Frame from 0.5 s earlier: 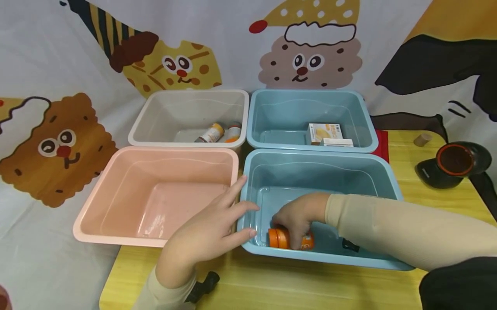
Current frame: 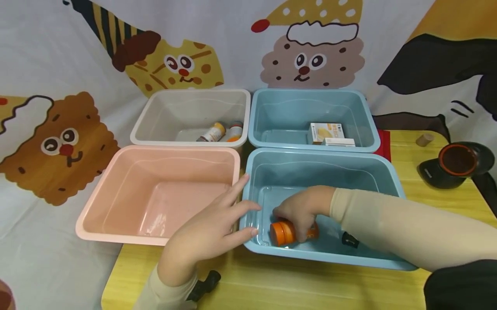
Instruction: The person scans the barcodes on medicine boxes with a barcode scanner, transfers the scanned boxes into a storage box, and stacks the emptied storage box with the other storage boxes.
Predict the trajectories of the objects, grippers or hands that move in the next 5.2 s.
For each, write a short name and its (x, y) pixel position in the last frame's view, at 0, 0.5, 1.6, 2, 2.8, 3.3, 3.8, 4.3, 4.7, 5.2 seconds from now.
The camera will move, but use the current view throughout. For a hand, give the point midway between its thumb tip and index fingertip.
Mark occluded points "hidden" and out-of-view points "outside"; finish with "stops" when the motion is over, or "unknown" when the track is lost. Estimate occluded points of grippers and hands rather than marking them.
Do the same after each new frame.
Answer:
orange medicine bottle: (294, 232) (283, 210) (375, 176) (382, 162) (409, 142) (440, 134) (455, 142) (451, 147) (448, 140) (425, 113)
right hand: (290, 237) (288, 213) (351, 185) (366, 165) (403, 136) (439, 124) (453, 133) (454, 139) (448, 129) (426, 105)

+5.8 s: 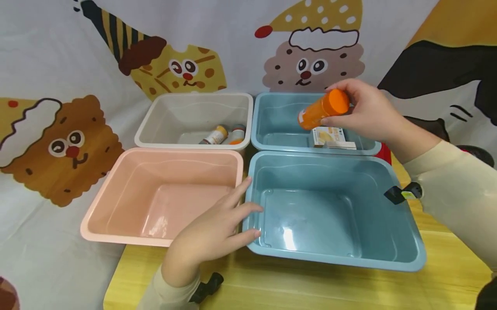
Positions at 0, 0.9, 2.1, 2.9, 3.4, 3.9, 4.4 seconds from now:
orange medicine bottle: (323, 109) (250, 120) (221, 133) stops
left hand: (262, 222) (261, 222) (261, 223) (263, 223) (263, 223) (271, 242) (275, 257)
right hand: (329, 105) (256, 118) (243, 128) (317, 145) (383, 168) (395, 215) (395, 266)

